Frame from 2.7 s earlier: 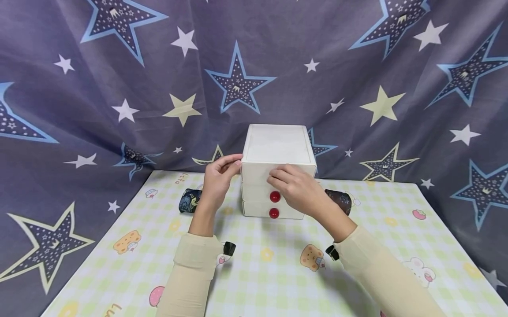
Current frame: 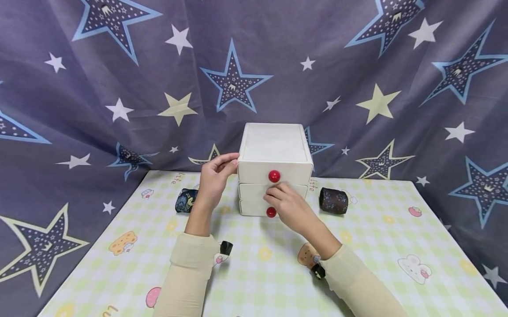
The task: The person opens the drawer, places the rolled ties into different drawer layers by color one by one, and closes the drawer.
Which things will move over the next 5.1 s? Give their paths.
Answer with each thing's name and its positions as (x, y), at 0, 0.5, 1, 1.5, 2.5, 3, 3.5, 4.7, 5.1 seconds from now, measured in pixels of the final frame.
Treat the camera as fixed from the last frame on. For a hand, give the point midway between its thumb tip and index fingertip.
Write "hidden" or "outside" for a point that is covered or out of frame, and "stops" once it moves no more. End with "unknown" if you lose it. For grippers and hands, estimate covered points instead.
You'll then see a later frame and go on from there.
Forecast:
white drawer with red knob: (272, 193) (273, 194) (273, 196) (273, 197) (273, 199) (272, 200) (273, 203) (273, 208) (274, 211)
right hand: (263, 197) (263, 199) (262, 201) (262, 203) (262, 207) (263, 211) (262, 215) (263, 227) (264, 231)

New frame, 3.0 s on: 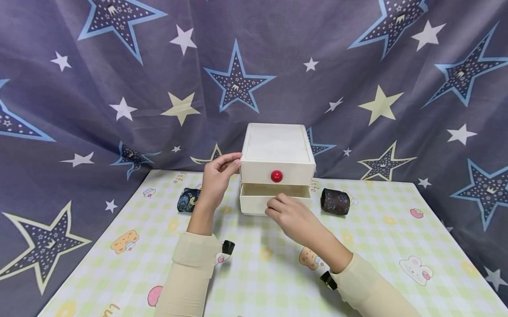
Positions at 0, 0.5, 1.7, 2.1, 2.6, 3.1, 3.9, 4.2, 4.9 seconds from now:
white drawer with red knob: (275, 200) (275, 203) (276, 208) (276, 211) (276, 213) (276, 216) (276, 219) stops
right hand: (265, 211) (265, 215) (266, 226) (266, 230) (267, 237) (268, 241) (267, 247) (265, 248) (262, 255)

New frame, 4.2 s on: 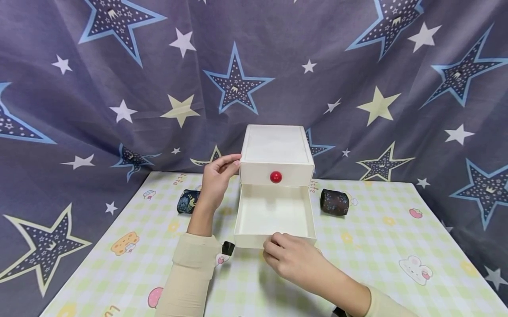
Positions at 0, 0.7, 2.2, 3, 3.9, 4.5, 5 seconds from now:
right hand: (264, 248) (261, 255) (304, 210) (315, 196) stops

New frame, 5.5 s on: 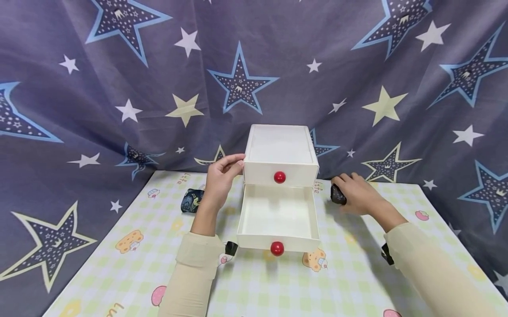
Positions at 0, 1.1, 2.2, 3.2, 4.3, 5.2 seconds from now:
rolled brown patterned tie: (341, 194) (349, 178) (323, 183) (288, 207) (285, 219) (286, 221)
right hand: (327, 195) (336, 179) (312, 184) (277, 207) (271, 219) (268, 220)

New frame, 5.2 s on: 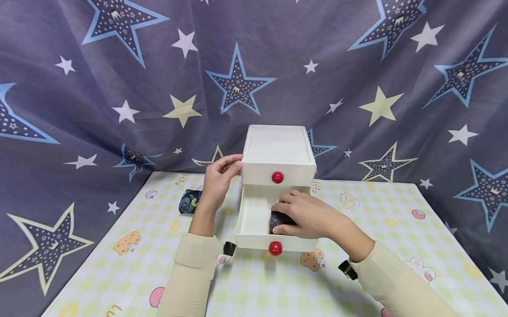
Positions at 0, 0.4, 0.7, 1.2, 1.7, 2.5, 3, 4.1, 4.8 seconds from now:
right hand: (266, 220) (267, 218) (267, 219) (268, 224) (267, 236) (263, 249) (261, 253) (263, 247) (266, 241)

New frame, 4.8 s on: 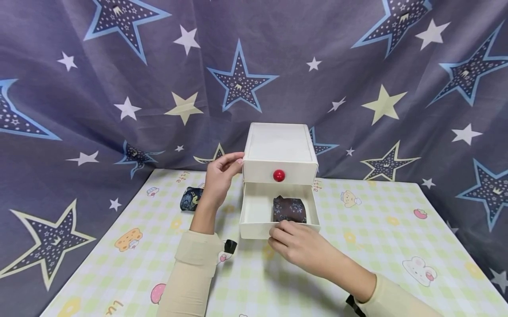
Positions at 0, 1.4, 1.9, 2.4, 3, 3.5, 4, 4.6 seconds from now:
white drawer with red knob: (279, 214) (278, 206) (278, 204) (278, 201) (278, 199) (278, 200) (278, 204) (278, 204)
right hand: (267, 239) (266, 221) (265, 216) (266, 213) (266, 210) (267, 210) (265, 217) (264, 223)

